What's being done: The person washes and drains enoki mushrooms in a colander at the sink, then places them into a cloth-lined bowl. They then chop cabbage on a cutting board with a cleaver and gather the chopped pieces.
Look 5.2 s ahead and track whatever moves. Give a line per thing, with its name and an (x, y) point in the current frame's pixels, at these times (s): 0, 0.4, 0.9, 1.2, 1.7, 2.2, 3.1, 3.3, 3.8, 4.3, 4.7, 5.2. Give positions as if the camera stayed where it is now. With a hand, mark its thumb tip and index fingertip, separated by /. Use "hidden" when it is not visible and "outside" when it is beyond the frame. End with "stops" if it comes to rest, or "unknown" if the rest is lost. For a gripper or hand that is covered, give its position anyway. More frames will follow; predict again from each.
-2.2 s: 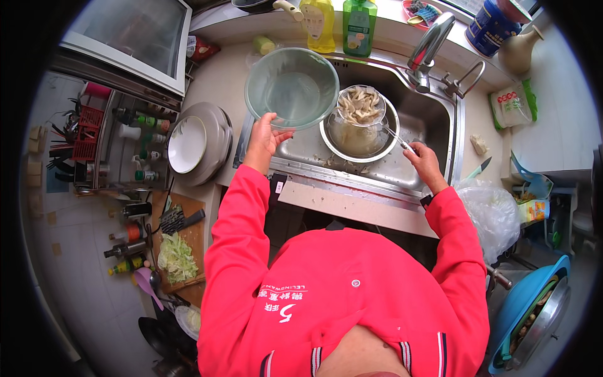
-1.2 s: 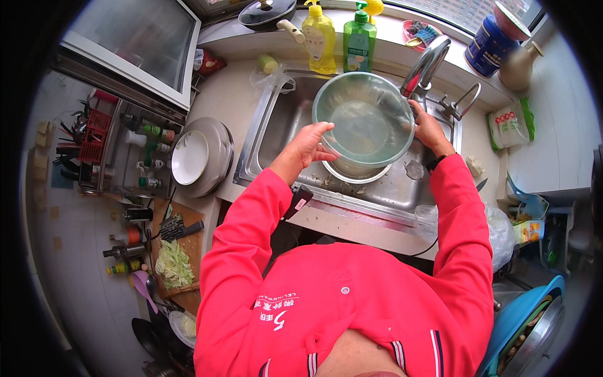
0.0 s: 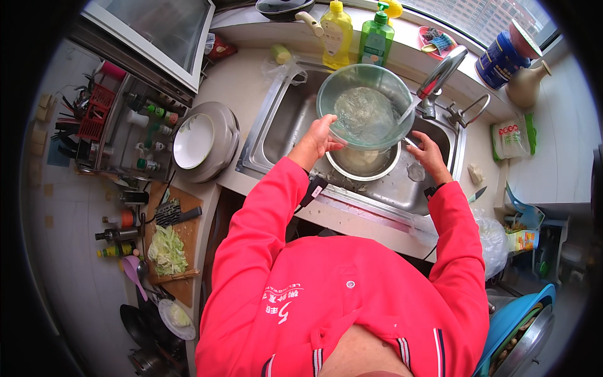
translucent green plastic bowl: (365, 107) (335, 91) (357, 114) (380, 120) (372, 118) (339, 106) (321, 114) (318, 116) (347, 131) (366, 145) (348, 140) (332, 123)
wire skimmer with steel handle: (367, 118) (377, 137) (375, 127) (382, 113) (370, 104) (386, 135) (398, 152) (416, 154) (462, 151) (412, 136) (311, 118) (192, 140)
bunch of pale mushrooms: (363, 113) (372, 136) (370, 123) (368, 115) (366, 101) (385, 136) (395, 149) (413, 151) (460, 148) (408, 134) (309, 117) (190, 140)
left hand: (334, 115)/(338, 123) (308, 109)/(314, 115) (327, 124)/(331, 131) (349, 126)/(351, 132) (339, 126)/(342, 130) (317, 126)/(322, 129) (301, 136)/(304, 138) (300, 137)/(303, 140) (323, 145)/(326, 148) (348, 156)/(348, 157) (330, 152)/(332, 153) (317, 139)/(323, 141)
right hand: (407, 148)/(413, 134) (411, 179)/(414, 173) (416, 167)/(419, 159) (413, 131)/(414, 117) (414, 132)/(417, 119) (424, 172)/(426, 163) (422, 204)/(427, 194) (431, 216)/(435, 207) (465, 223)/(471, 214) (456, 208)/(458, 195) (405, 161)/(401, 144) (243, 145)/(242, 133)

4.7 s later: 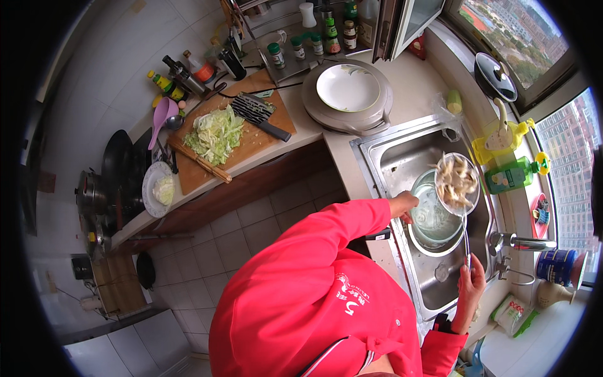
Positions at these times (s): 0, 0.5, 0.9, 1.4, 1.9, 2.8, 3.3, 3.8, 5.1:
translucent green plastic bowl: (434, 209) (437, 186) (437, 190) (439, 204) (437, 200) (436, 209) (435, 211) (436, 219) (434, 210)
wire skimmer with steel handle: (457, 186) (346, 83) stops
bunch of pale mushrooms: (456, 183) (343, 81) stops
left hand: (417, 204)/(414, 204) (417, 185)/(417, 188) (413, 176)/(419, 183) (415, 199)/(415, 201) (415, 194)/(415, 195) (415, 200)/(415, 200) (416, 201)/(416, 201) (415, 206)/(415, 206) (416, 201)/(412, 202)
right hand: (463, 267)/(470, 254) (385, 138)/(391, 128) (401, 146)/(404, 142) (432, 203)/(437, 186) (418, 213)/(414, 203) (433, 215)/(432, 204) (426, 219)/(423, 210) (420, 212)/(416, 204) (449, 200)/(450, 197)

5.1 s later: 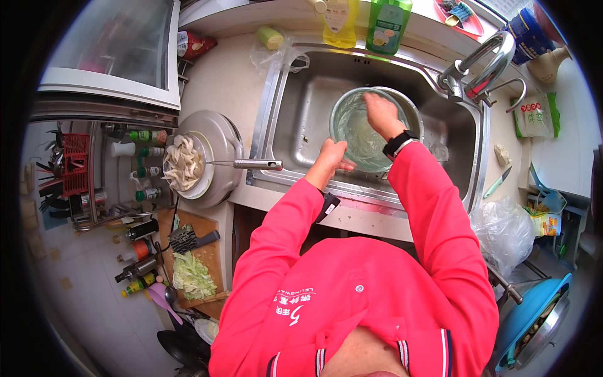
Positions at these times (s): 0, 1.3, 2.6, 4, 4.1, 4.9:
translucent green plastic bowl: (368, 129) (327, 105) (258, 86) (301, 107) (305, 105) (293, 112)
wire skimmer with steel handle: (187, 162) (187, 162) (187, 162) (277, 108) (293, 112) (379, 139)
bunch of pale mushrooms: (183, 162) (183, 162) (183, 162) (279, 106) (291, 116) (297, 116)
left hand: (345, 144)/(345, 145) (302, 133)/(294, 117) (258, 110)/(263, 110) (297, 134)/(296, 128) (299, 134)/(299, 129) (284, 143)/(285, 136)
right hand: (370, 105)/(367, 101) (414, 141)/(413, 131) (336, 140)/(331, 131) (375, 136)/(357, 122) (385, 133)/(367, 122) (442, 149)/(433, 136)

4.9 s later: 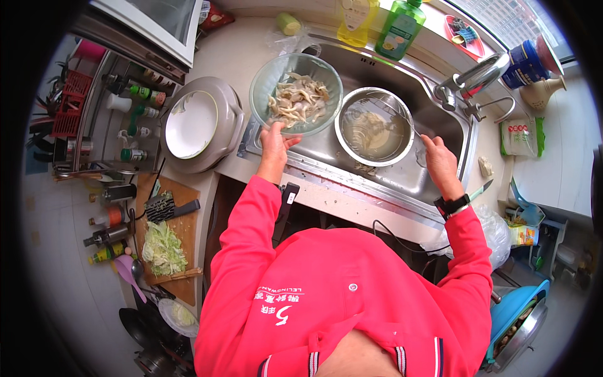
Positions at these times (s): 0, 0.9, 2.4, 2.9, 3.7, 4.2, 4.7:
translucent green plastic bowl: (296, 94) (302, 100) (346, 113) (310, 90) (306, 95) (307, 97) (312, 100)
wire skimmer with steel handle: (375, 130) (375, 123) (381, 100) (378, 121) (372, 114) (395, 113) (388, 127)
bunch of pale mushrooms: (298, 100) (300, 104) (344, 118) (308, 94) (303, 99) (303, 103) (310, 105)
left hand: (282, 122)/(283, 117) (286, 122)/(283, 117) (325, 128)/(323, 123) (292, 113)/(288, 105) (287, 116)/(283, 109) (289, 118)/(285, 110) (294, 119)/(290, 113)
right hand: (431, 151)/(424, 138) (419, 168)/(416, 156) (421, 165)/(417, 148) (421, 156)/(417, 148) (400, 154)/(397, 141) (422, 176)/(419, 162) (424, 180)/(420, 166)

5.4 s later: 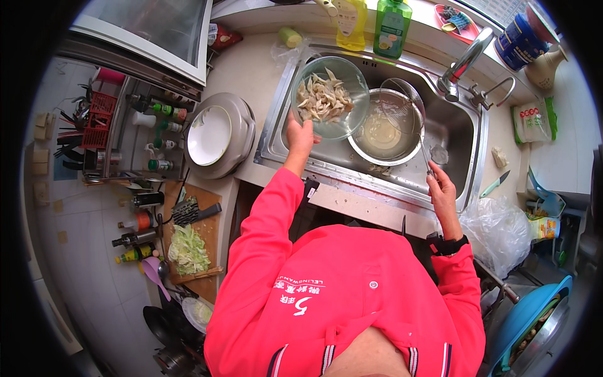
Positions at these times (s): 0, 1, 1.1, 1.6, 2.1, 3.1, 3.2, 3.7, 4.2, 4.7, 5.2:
translucent green plastic bowl: (330, 97) (374, 91) (376, 89) (362, 95) (369, 107) (398, 131) (400, 131) (397, 129) (381, 112) (388, 122) (389, 119)
wire skimmer with steel handle: (401, 106) (378, 106) (378, 103) (379, 104) (388, 76) (396, 82) (398, 84) (394, 74) (416, 73) (406, 83) (404, 103)
bunch of pale mushrooms: (323, 97) (370, 83) (373, 81) (360, 105) (370, 117) (398, 142) (399, 143) (401, 141) (382, 118) (393, 130) (387, 122)
left hand: (308, 120)/(300, 107) (329, 92)/(335, 63) (330, 90)/(336, 61) (331, 104)/(332, 95) (345, 121)/(346, 117) (378, 140)/(377, 141) (379, 142)/(379, 142) (377, 145)/(379, 145) (366, 132)/(364, 129) (371, 135)/(370, 133) (369, 132)/(369, 127)
right hand: (427, 179)/(428, 163) (454, 139)/(444, 126) (456, 137)/(447, 124) (459, 145)/(451, 133) (446, 130)/(448, 122) (439, 134)/(443, 125) (438, 134)/(443, 123) (439, 114)/(439, 88) (452, 128)/(453, 119) (451, 135)/(451, 125) (453, 147)/(451, 135)

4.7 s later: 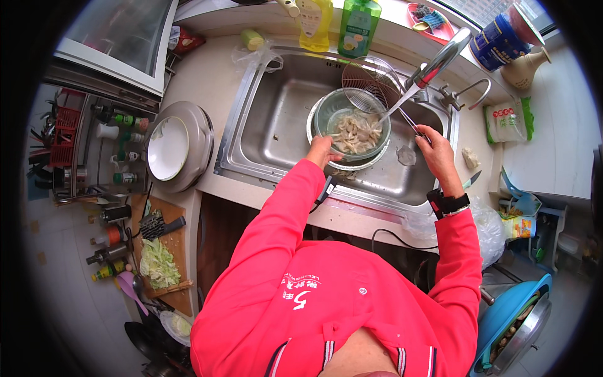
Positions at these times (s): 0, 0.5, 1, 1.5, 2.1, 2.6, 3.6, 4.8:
wire skimmer with steel handle: (371, 85) (368, 106) (357, 124) (355, 128) (369, 118) (365, 111) (359, 115) (372, 111)
right hand: (418, 139)/(418, 128) (421, 150)/(419, 138) (401, 169)/(397, 157) (409, 162)/(403, 150) (416, 161)/(410, 147) (412, 153)/(410, 138) (407, 157)/(403, 144) (421, 166)/(419, 151)

